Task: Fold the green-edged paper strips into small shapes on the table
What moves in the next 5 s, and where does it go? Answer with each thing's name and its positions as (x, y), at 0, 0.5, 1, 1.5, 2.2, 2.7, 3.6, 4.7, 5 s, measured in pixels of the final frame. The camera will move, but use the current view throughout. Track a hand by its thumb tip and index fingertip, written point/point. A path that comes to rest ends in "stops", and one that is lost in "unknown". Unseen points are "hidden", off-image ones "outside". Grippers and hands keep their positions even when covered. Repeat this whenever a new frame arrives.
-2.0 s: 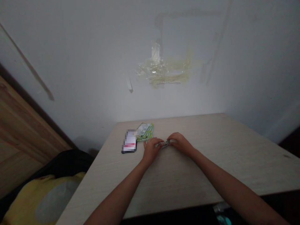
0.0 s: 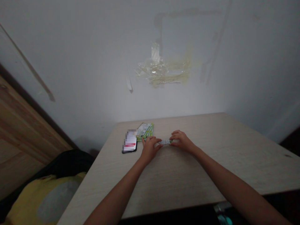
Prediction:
folded green-edged paper strip: (165, 142) (166, 143) (165, 143) (177, 134) (183, 130) (184, 129) (185, 132) stops
green-edged printed paper sheet: (143, 130) (143, 130) (143, 130) (143, 130) (143, 130) (143, 130) (142, 130) (150, 131) (155, 135)
left hand: (161, 145)/(162, 141) (161, 145)/(163, 142) (162, 145)/(163, 140) (161, 146)/(163, 140) (161, 146)/(163, 142) (161, 146)/(162, 142) (154, 141)/(153, 134) (154, 139)/(153, 139) (162, 142)/(161, 144)
right hand: (171, 145)/(169, 141) (170, 144)/(169, 140) (169, 143)/(168, 143) (178, 136)/(177, 137) (185, 132)/(183, 133) (186, 132)/(183, 132) (170, 143)/(166, 139) (170, 144)/(166, 139) (171, 143)/(166, 136)

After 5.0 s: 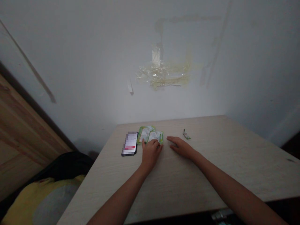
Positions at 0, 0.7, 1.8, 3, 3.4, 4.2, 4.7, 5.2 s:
green-edged printed paper sheet: (156, 137) (162, 142) (163, 142) (166, 145) (165, 144) stops
left hand: (162, 145)/(161, 146) (165, 153)/(166, 148) (164, 150)/(165, 149) stops
right hand: (172, 146)/(167, 139) (172, 148)/(169, 146) (172, 152)/(168, 147) (172, 144)/(169, 139) (170, 147)/(168, 145) (172, 144)/(168, 142) stops

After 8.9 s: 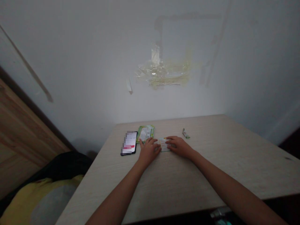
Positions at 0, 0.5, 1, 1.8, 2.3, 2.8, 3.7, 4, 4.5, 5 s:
right hand: (169, 147)/(165, 143) (170, 145)/(167, 141) (170, 145)/(167, 142) (169, 145)/(167, 142) (169, 146)/(168, 146) (171, 146)/(169, 146) (170, 143)/(167, 142) (170, 141)/(167, 139) (170, 140)/(167, 138) (171, 143)/(169, 145)

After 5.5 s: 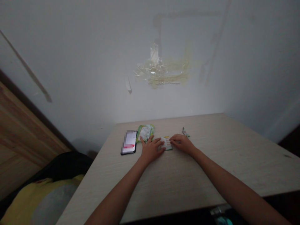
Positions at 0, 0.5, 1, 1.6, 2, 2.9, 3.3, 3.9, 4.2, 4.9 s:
right hand: (172, 142)/(169, 141) (173, 144)/(173, 142) (172, 147)/(173, 143) (173, 149)/(176, 145) (173, 146)/(175, 143) (171, 138)/(173, 138) (169, 136)/(171, 135) (171, 139)/(171, 138) (170, 140)/(169, 139) (172, 144)/(170, 143)

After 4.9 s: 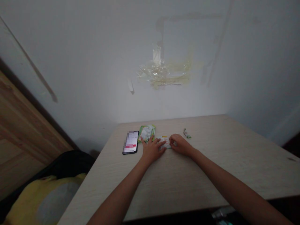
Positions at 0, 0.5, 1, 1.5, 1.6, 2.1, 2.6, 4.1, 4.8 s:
right hand: (173, 145)/(171, 144) (174, 146)/(173, 146) (172, 147)/(173, 147) (173, 145)/(172, 143) (173, 145)/(172, 144) (171, 142)/(172, 141) (171, 139)/(169, 138) (171, 141)/(169, 141) (173, 146)/(171, 146)

